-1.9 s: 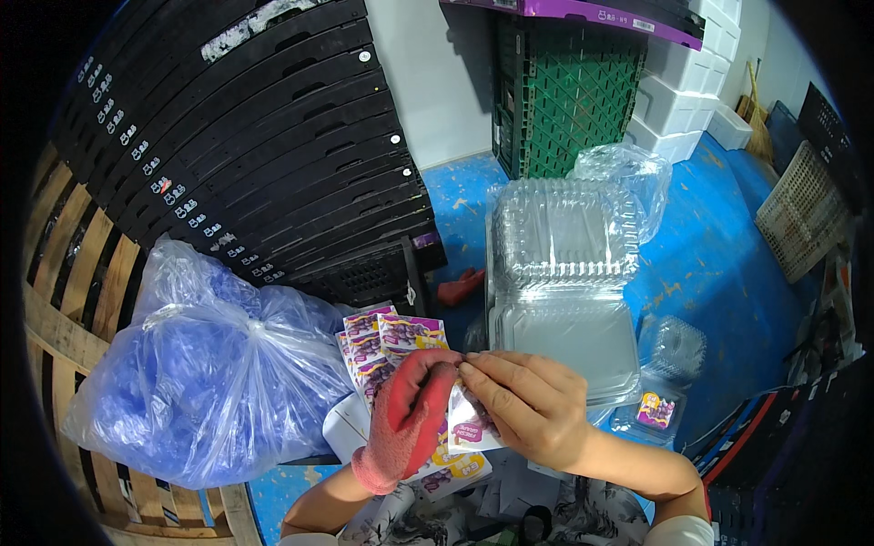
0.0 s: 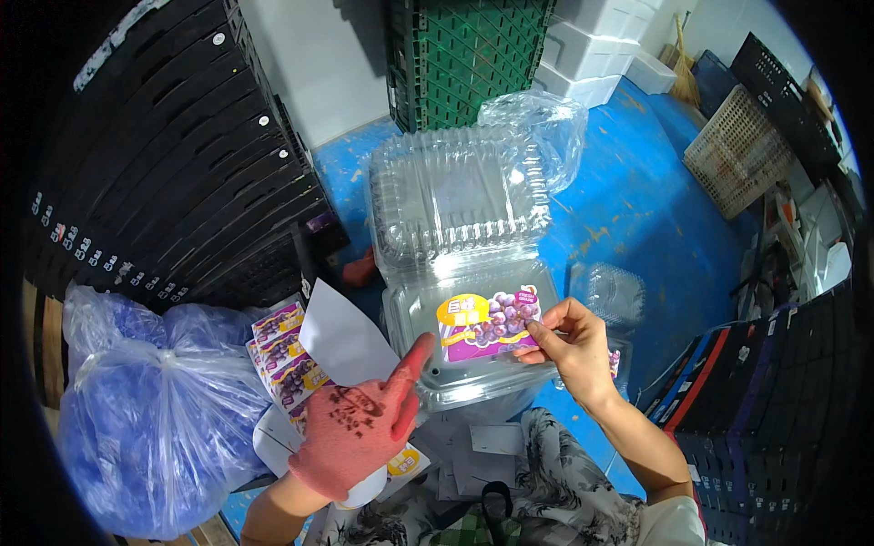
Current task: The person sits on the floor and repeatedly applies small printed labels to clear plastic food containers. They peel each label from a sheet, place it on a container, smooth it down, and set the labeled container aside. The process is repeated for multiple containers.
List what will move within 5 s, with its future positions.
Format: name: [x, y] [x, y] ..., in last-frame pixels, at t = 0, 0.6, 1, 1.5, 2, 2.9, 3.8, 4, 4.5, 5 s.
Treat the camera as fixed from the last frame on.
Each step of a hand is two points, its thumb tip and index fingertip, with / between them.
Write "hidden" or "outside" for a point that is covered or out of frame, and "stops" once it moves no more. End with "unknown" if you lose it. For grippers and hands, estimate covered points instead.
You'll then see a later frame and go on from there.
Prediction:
sheet of grape labels: [352, 375] [352, 363] [340, 373] [339, 379] [339, 377] [349, 394] [397, 416] [375, 420] [355, 404] [376, 395]
purple and yellow grape label: [489, 324] [481, 329] [481, 328] [479, 319] [482, 310] [658, 303] [598, 371] stops
purple and yellow grape label: hidden hidden hidden hidden hidden hidden [413, 427] [400, 425] [385, 427] [392, 437]
clear plastic clamshell container: [464, 268] [464, 268] [464, 268] [462, 265] [463, 266] [641, 274] [600, 338] stops
left hand: [401, 398]/[427, 334] [449, 368]/[439, 316] [394, 399]/[373, 341] [412, 429]/[372, 362] [433, 375]/[405, 318] [405, 373]/[383, 319] [380, 426]/[353, 355] [401, 438]/[364, 365] [384, 442]/[356, 386] [381, 441]/[358, 389]
right hand: [530, 324]/[539, 326] [522, 332]/[542, 324] [509, 398]/[479, 345] [521, 376]/[498, 338] [490, 402]/[495, 326] [676, 333]/[671, 315] [410, 402]/[405, 368] [395, 401]/[393, 379] [394, 412]/[375, 389] [399, 418]/[371, 407]

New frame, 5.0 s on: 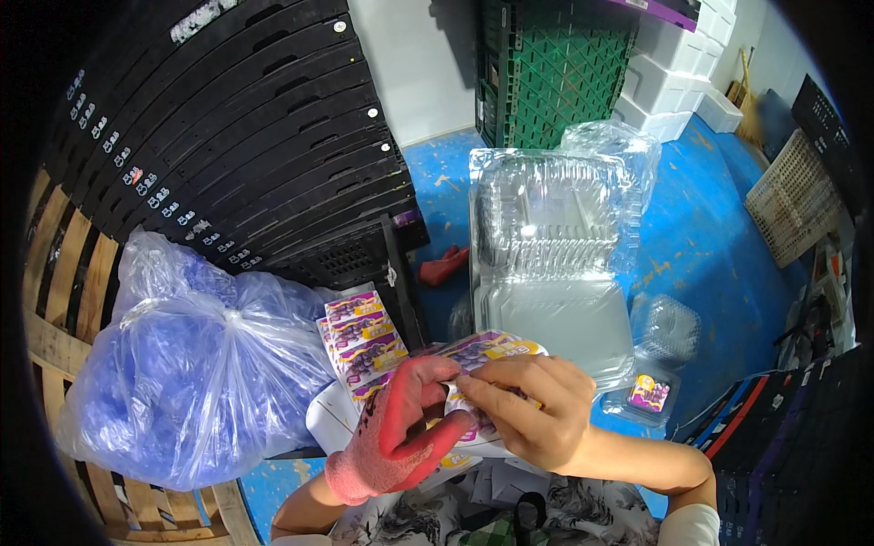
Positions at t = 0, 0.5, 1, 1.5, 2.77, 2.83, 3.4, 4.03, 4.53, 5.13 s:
sheet of grape labels: [471, 375] [456, 376] [456, 370] [460, 372] [390, 392] [395, 400] [437, 363] [433, 363] [415, 375] [425, 374]
purple and yellow grape label: [478, 416] [477, 416] [480, 424] [490, 431] [593, 333] [594, 335] [563, 333] [558, 337] [561, 325] [643, 360]
clear plastic clamshell container: [550, 278] [550, 278] [550, 278] [550, 278] [550, 278] [550, 278] [550, 278] [550, 278] [555, 277] [659, 162]
left hand: [463, 421]/[453, 368] [449, 421]/[454, 375] [451, 418]/[458, 372] [452, 412]/[457, 372] [312, 402]/[328, 362] [326, 393]/[338, 358] [518, 368]/[531, 314] [528, 360]/[530, 318] [453, 392]/[449, 338] [507, 393]/[510, 345]
right hand: [486, 400]/[469, 384] [489, 412]/[472, 390] [488, 411]/[471, 384] [479, 407]/[473, 398] [629, 328]/[627, 338] [630, 328]/[629, 338] [594, 333]/[602, 340] [606, 340]/[623, 331] [584, 399]/[567, 354] [740, 254]/[733, 232]

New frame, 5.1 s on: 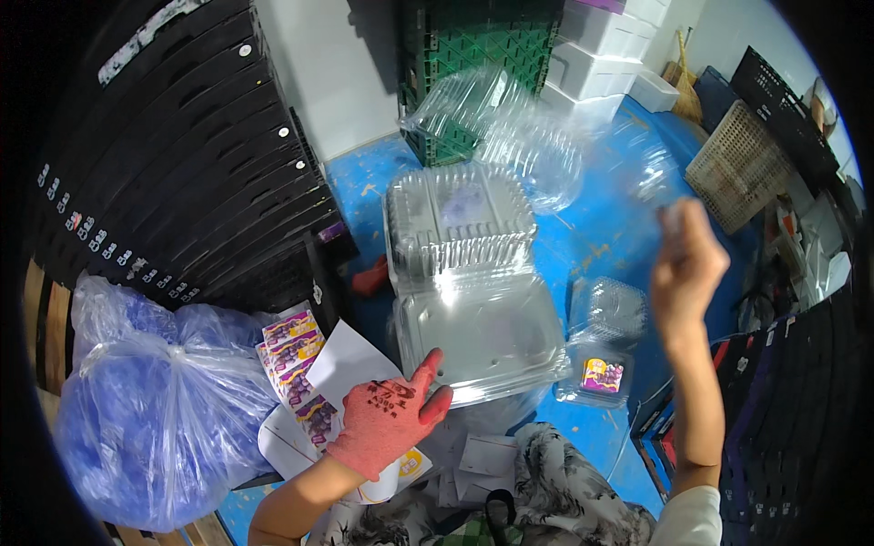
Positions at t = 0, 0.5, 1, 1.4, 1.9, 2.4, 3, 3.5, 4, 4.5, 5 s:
sheet of grape labels: [355, 389] [344, 421] [406, 408] [416, 442] [412, 441] [395, 451] [279, 351] [370, 496] [411, 476] [443, 466] [443, 454]
purple and yellow grape label: [584, 345] [623, 352] [614, 364] [604, 375] stops
purple and yellow grape label: hidden hidden [415, 428] [419, 440] [410, 434] [418, 436] [560, 293] [488, 324] [481, 325] [479, 332] [479, 334]
clear plastic clamshell container: [567, 143] [612, 332] [605, 341] stops
left hand: [440, 398]/[435, 350] [347, 401]/[346, 346] [377, 404]/[351, 342] [406, 436]/[405, 376] [387, 408]/[387, 388] [384, 404]/[389, 388] [220, 373]/[199, 344] [349, 465]/[372, 401] [458, 391]/[449, 327] [460, 385]/[461, 329] [458, 383]/[445, 328]
right hand: [670, 227]/[657, 205] [641, 373]/[639, 356] [541, 375]/[541, 344] [415, 415]/[415, 391] [428, 416]/[405, 386] [425, 424]/[410, 407] [624, 288]/[630, 264] [529, 330]/[537, 331] [521, 335]/[527, 334] [517, 335]/[525, 336] [517, 346]/[526, 304]

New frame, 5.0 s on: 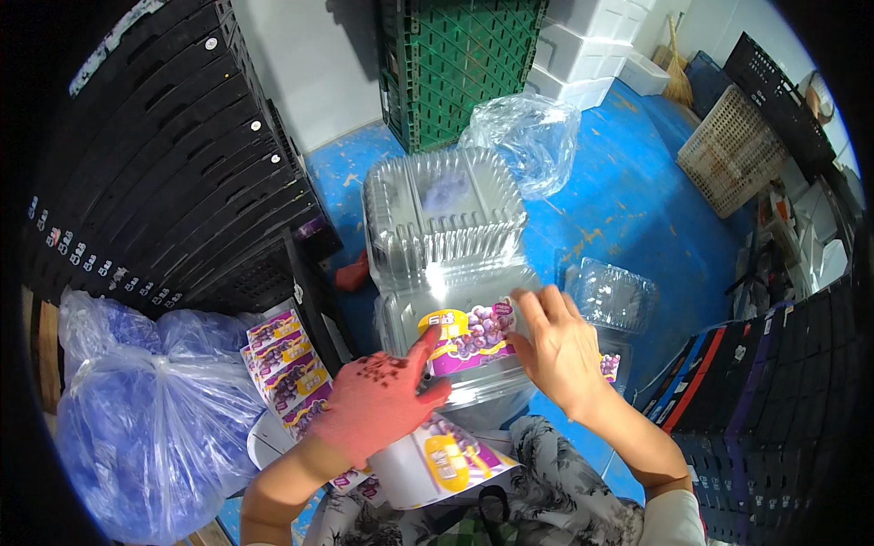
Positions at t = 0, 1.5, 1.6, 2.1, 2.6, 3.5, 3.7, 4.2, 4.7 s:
sheet of grape labels: [434, 461] [395, 512] [394, 511] [396, 469] [455, 394] [412, 482] [407, 482] [406, 474] [402, 473]
purple and yellow grape label: [468, 336] hidden [716, 109] [612, 360] [601, 368] stops
purple and yellow grape label: hidden hidden hidden [342, 493] [444, 430] [412, 482] [407, 482] stops
purple and yellow grape label: hidden hidden hidden [431, 450] [475, 336] hidden hidden hidden hidden
clear plastic clamshell container: [451, 276] [560, 112] [656, 96] [605, 328] stops
left hand: [448, 386]/[433, 327] [432, 436]/[422, 375] [435, 434]/[424, 372] [313, 451]/[287, 361] [377, 417]/[344, 344] [388, 467]/[382, 417] [374, 462]/[378, 422] [377, 464]/[378, 432] [377, 464]/[375, 433]
right hand: [510, 343]/[518, 298] [676, 186]/[667, 149] [734, 191]/[733, 170] [631, 382]/[634, 359] [596, 286]/[604, 276] [401, 451]/[392, 436] [397, 448]/[396, 439] [398, 457]/[397, 443] [399, 455]/[401, 449]

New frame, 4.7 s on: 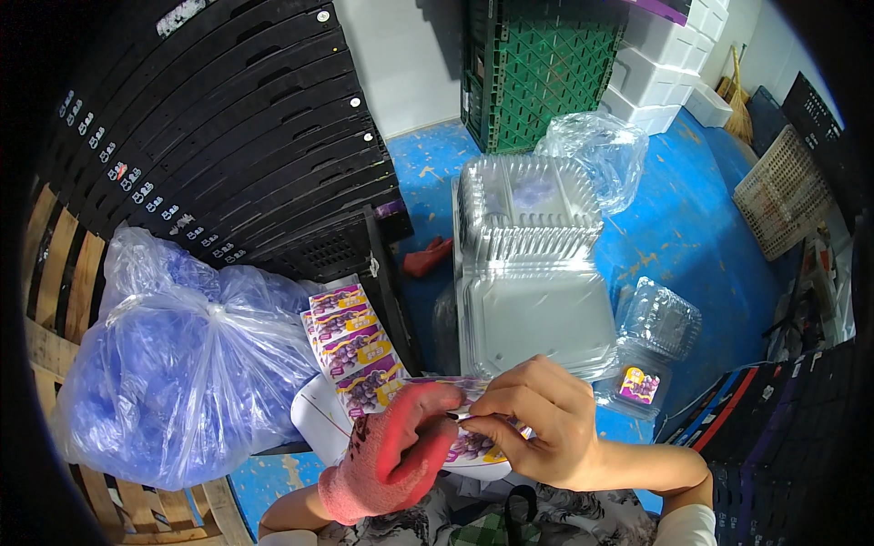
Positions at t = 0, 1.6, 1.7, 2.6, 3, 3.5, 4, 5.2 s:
sheet of grape labels: [474, 437] [504, 463] [501, 457] [465, 487] [475, 483] [447, 486] [480, 459] [535, 442]
purple and yellow grape label: [475, 441] [539, 328] [541, 328] [537, 329] [541, 308] [648, 298] [714, 289] [642, 382]
purple and yellow grape label: hidden [536, 441] [535, 431] [500, 482] [515, 465] [512, 452] [510, 438] [554, 406]
clear plastic clamshell container: [530, 268] [530, 268] [530, 268] [530, 268] [533, 267] [537, 217] [711, 262] [648, 348]
left hand: [447, 427]/[455, 395] [504, 422]/[515, 337] [506, 410]/[512, 328] [480, 465]/[528, 409] [494, 449]/[521, 385] [494, 427]/[513, 355] [482, 439]/[501, 370] [503, 425]/[508, 348]
right hand: [474, 419]/[482, 411] [574, 325]/[582, 328] [573, 325]/[581, 329] [552, 393]/[549, 321] [572, 371]/[557, 317] [624, 243]/[610, 221] [739, 330]/[734, 314] [558, 386]/[556, 359]

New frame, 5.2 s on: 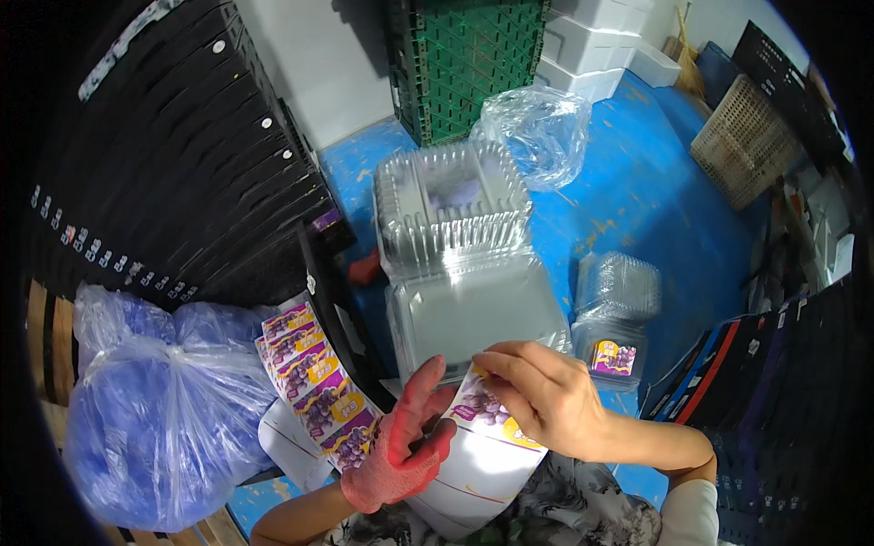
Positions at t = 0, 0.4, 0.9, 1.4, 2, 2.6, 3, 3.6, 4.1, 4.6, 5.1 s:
sheet of grape labels: [478, 450] [459, 441] [460, 433] [460, 435] [442, 453] [411, 477] [465, 445] [465, 467] stops
purple and yellow grape label: [494, 409] [465, 427] [466, 424] [469, 424] [457, 441] [559, 297] [490, 323] [479, 318] [477, 320] [478, 318] [475, 274]
left hand: [448, 434]/[435, 356] [440, 418]/[408, 335] [443, 417]/[414, 341] [444, 416]/[416, 345] [436, 410]/[422, 347] [358, 433]/[366, 394] [492, 481]/[504, 443] [504, 401]/[497, 338] [498, 399]/[488, 341] [496, 476]/[499, 444] [485, 425]/[491, 388]
right hand: [496, 388]/[486, 361] [459, 398]/[437, 378] [459, 393]/[452, 379] [474, 399]/[457, 389] [464, 426]/[446, 413] [599, 293]/[593, 284] [534, 319]/[542, 324] [520, 321]/[528, 326] [515, 346]/[520, 301] [520, 388]/[487, 339] [560, 300]/[532, 273]

